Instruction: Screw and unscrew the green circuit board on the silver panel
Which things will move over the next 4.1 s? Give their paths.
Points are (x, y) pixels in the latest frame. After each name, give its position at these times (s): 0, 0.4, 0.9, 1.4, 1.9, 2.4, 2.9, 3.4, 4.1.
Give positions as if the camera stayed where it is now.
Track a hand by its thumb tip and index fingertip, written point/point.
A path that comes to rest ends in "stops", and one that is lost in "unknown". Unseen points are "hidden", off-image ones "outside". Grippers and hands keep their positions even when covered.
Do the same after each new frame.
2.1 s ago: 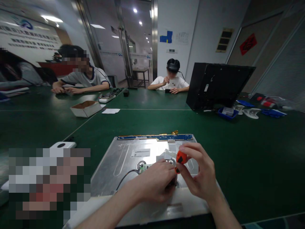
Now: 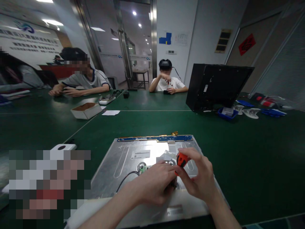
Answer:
right hand: (178, 165)/(178, 153) (177, 166)/(177, 154) (174, 167)/(178, 155) (174, 166)/(176, 153) (176, 166)/(175, 151) (178, 166)/(176, 151) (180, 166)/(175, 148) stops

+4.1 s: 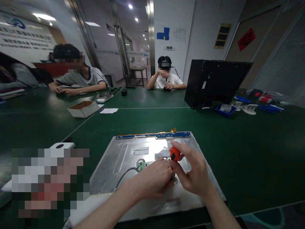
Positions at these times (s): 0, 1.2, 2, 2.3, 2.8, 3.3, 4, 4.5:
orange and black screwdriver: (175, 155) (178, 159) (180, 160) (177, 159) (180, 157) stops
right hand: (174, 162)/(171, 144) (176, 165)/(174, 149) (177, 165)/(178, 152) (177, 168)/(175, 152) (178, 162)/(177, 150) (177, 161)/(175, 149) (176, 162)/(174, 149) (179, 163)/(175, 147)

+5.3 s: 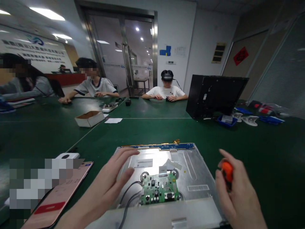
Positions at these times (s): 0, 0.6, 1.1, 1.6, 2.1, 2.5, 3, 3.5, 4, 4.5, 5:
orange and black screwdriver: (227, 173) (196, 186) (211, 165) (228, 162) (230, 161) (229, 159) (246, 159) (255, 174) (245, 160) (227, 151) (229, 150)
silver display panel: (158, 184) (158, 183) (195, 177) (214, 172) (216, 171) (219, 169) stops
right hand: (214, 174)/(214, 154) (193, 185)/(188, 176) (206, 162)/(206, 165) (225, 162)/(222, 164) (226, 161)/(226, 165) (226, 160)/(226, 165) (239, 158)/(236, 159) (246, 173)/(244, 173) (240, 160)/(237, 161) (220, 152)/(223, 155) (228, 151)/(225, 153)

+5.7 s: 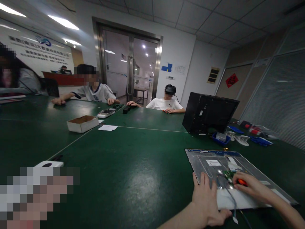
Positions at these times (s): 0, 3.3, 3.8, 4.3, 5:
orange and black screwdriver: (242, 183) hidden (205, 221) (175, 197) (177, 193)
silver display panel: (231, 177) (165, 206) (146, 215) (138, 211) (138, 211)
left hand: (233, 214)/(215, 180) (140, 192)/(139, 175) (116, 196)/(122, 178) (121, 180)/(125, 181) (113, 201)/(117, 201)

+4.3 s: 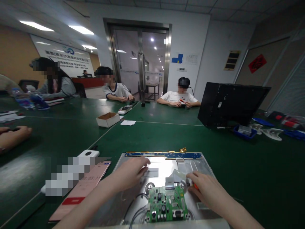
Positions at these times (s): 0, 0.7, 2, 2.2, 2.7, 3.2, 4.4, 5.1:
orange and black screwdriver: (195, 186) (198, 183) (172, 173) (156, 170) (174, 199) hidden (202, 199) (206, 188)
silver display panel: (163, 195) (163, 195) (163, 195) (163, 195) (163, 195) (163, 195) (163, 195) (174, 189)
green circuit board: (166, 204) (166, 204) (166, 204) (166, 204) (160, 208) (162, 205) (167, 206) (180, 194)
left hand: (145, 167)/(148, 168) (141, 184)/(144, 184) (136, 209)/(149, 196) (134, 203)/(147, 195) (145, 174)/(150, 172) (141, 180)/(145, 181) outside/(152, 188) (163, 212)/(168, 179)
right hand: (192, 187)/(187, 183) (194, 182)/(187, 183) (173, 174)/(168, 175) (156, 173)/(152, 174) (166, 211)/(163, 195) (170, 197)/(167, 196) (191, 215)/(182, 186) (200, 205)/(189, 176)

